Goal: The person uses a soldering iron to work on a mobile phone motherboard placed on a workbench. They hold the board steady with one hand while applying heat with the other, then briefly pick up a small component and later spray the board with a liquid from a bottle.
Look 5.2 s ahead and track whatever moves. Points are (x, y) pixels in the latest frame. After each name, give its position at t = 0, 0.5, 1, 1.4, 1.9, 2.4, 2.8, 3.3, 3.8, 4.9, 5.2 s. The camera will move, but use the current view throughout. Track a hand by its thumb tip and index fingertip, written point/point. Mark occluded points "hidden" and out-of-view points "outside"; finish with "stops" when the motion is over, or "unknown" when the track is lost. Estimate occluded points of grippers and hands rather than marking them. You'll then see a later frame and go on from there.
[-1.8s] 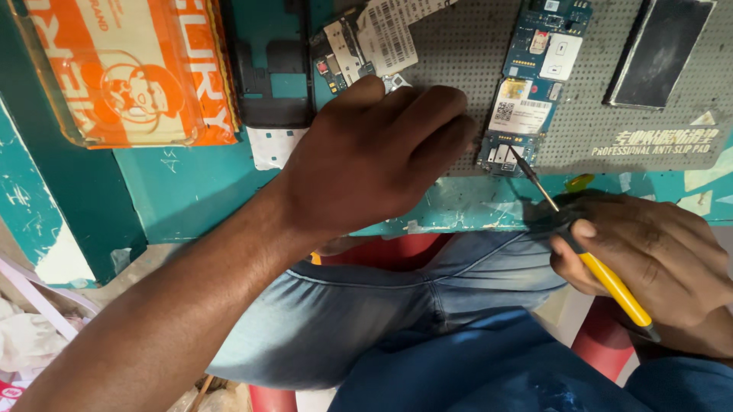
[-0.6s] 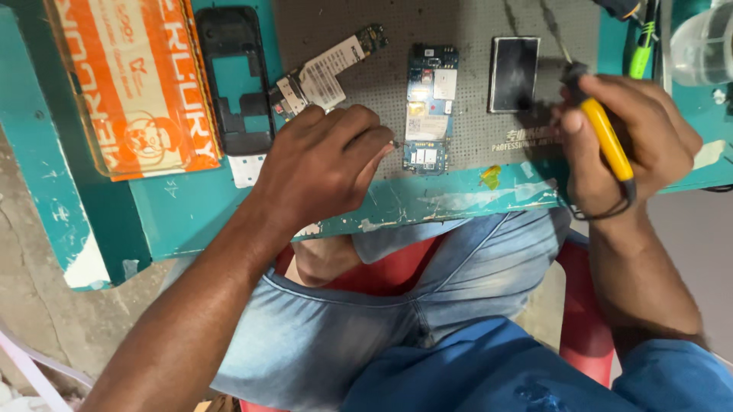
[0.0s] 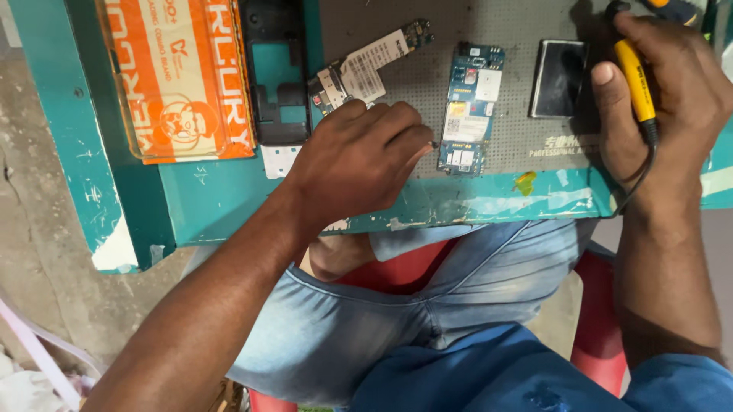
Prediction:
yellow-handled soldering iron: (624, 46) (608, 47) (606, 54) (606, 52) (617, 62) (563, 204) (509, 241) (498, 236) (500, 231) (492, 231) (490, 229)
small thin metal blade: hidden hidden hidden hidden hidden hidden hidden outside hidden (583, 199) (569, 216)
left hand: (421, 155)/(422, 144) (425, 151)/(426, 143) (428, 149)/(426, 140) (428, 149)/(426, 140) (427, 149)/(424, 141) (495, 218)/(495, 188) (514, 250)/(517, 228) (507, 257)/(505, 222) (507, 256)/(501, 232) (499, 250)/(492, 230) (496, 249)/(488, 229)
right hand: (607, 78)/(627, 43) (599, 83)/(614, 40) (597, 84)/(610, 44) (596, 83)/(610, 45) (618, 85)/(624, 53) (550, 208)/(563, 201) (529, 260)/(537, 233) outside outside (593, 204)/(600, 199) (586, 221)/(596, 224)

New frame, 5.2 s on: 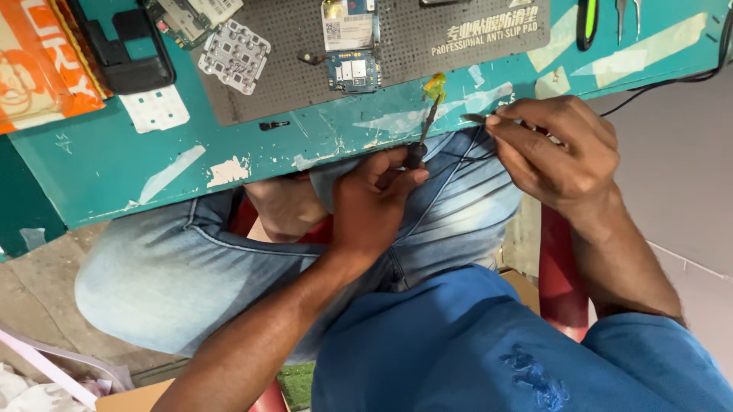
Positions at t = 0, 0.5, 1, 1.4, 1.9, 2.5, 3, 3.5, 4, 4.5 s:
small thin metal blade: (476, 118) (451, 105) (462, 92) (450, 83) (443, 104) (464, 74) (460, 79) (449, 102) (444, 105) (450, 107)
left hand: (423, 174)/(415, 155) (421, 173)/(415, 155) (406, 170)/(416, 159) (411, 170)/(416, 159) (435, 176)/(414, 162) (435, 176)/(411, 161) (438, 178)/(410, 161) (438, 179)/(410, 160) (438, 177)/(408, 157) (431, 173)/(409, 156)
right hand: (497, 120)/(500, 118) (468, 103)/(473, 94) (470, 88)/(473, 79) (474, 86)/(476, 81) (471, 88)/(470, 86) (484, 77)/(480, 74) (483, 82)/(479, 82) (481, 92)/(475, 89) (477, 91)/(472, 87) (476, 98)/(466, 96)

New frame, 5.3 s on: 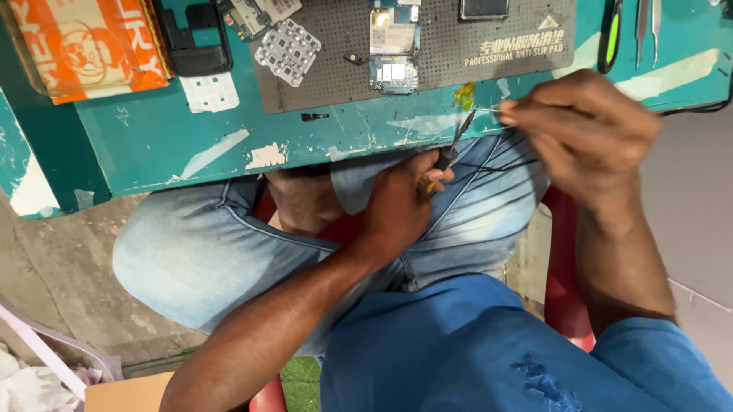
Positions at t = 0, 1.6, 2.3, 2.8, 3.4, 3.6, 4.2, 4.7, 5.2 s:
yellow-handled soldering iron: (446, 158) (468, 166) (505, 151) (543, 67) outside outside outside stops
left hand: (428, 176)/(445, 154) (464, 185)/(470, 170) (448, 179)/(449, 137) (342, 75)/(331, 41) (333, 69)/(342, 41) (326, 74)/(343, 47) (327, 76)/(345, 50) stops
right hand: (514, 95)/(512, 91) outside (486, 146)/(500, 139) (518, 57)/(546, 30) outside outside outside stops

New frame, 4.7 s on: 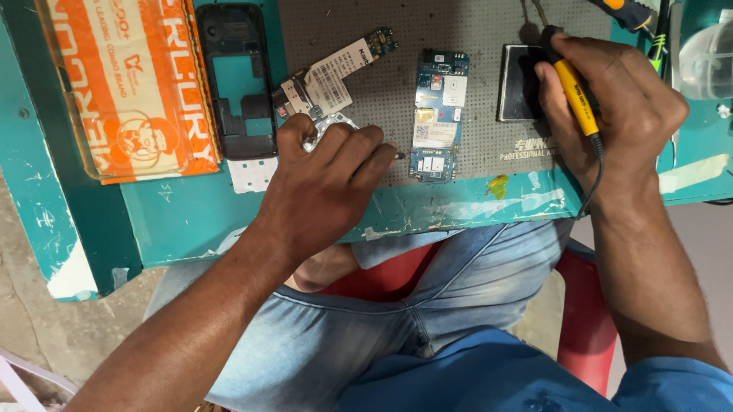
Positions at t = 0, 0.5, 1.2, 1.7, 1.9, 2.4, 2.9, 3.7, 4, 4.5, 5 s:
yellow-handled soldering iron: (561, 63) (560, 58) (571, 116) (521, 233) (512, 228) (544, 204) stops
left hand: (369, 166)/(387, 148) (371, 167)/(388, 150) (371, 169)/(385, 152) (368, 172)/(376, 157) (371, 176)/(378, 158) (369, 186)/(379, 160) stops
right hand: (554, 76)/(564, 50) (553, 72)/(562, 47) (550, 123)/(573, 101) (498, 222)/(515, 212) (491, 220)/(509, 211) (518, 206)/(535, 183) (514, 206)/(531, 184) (507, 205)/(526, 179) stops

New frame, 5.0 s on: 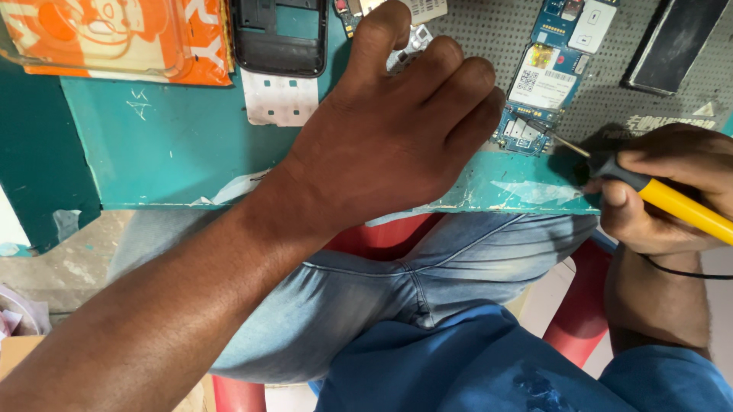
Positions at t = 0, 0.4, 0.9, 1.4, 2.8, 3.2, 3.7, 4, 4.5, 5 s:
left hand: (438, 123)/(468, 95) (439, 123)/(464, 97) (443, 122)/(465, 98) (442, 119)/(464, 93) (438, 122)/(465, 91) (437, 123)/(463, 92) (440, 121)/(464, 90) (444, 119)/(464, 89) (439, 124)/(464, 90) (452, 117)/(467, 90)
right hand: (599, 180)/(629, 156) (597, 182)/(629, 156) (597, 176)/(630, 154) (599, 184)/(631, 159) (600, 184)/(633, 157) (595, 181)/(627, 157) (605, 176)/(634, 150) (608, 184)/(631, 159) (610, 179)/(636, 155) (615, 183)/(642, 159)

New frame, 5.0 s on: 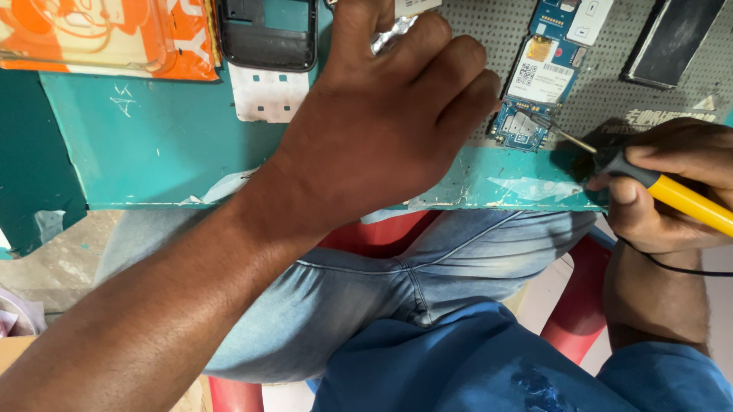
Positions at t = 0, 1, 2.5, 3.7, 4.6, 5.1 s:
yellow-handled soldering iron: (652, 182) (643, 186) (632, 179) (638, 180) (638, 187) (635, 187)
left hand: (446, 111)/(461, 83) (453, 107)/(468, 89) (456, 91)/(459, 84) (457, 107)/(467, 80) (451, 108)/(471, 100) (438, 79)/(473, 88)
right hand: (613, 178)/(641, 154) (600, 181)/(633, 154) (585, 171)/(623, 148) (591, 168)/(625, 149) (595, 180)/(622, 157) (589, 180)/(623, 157)

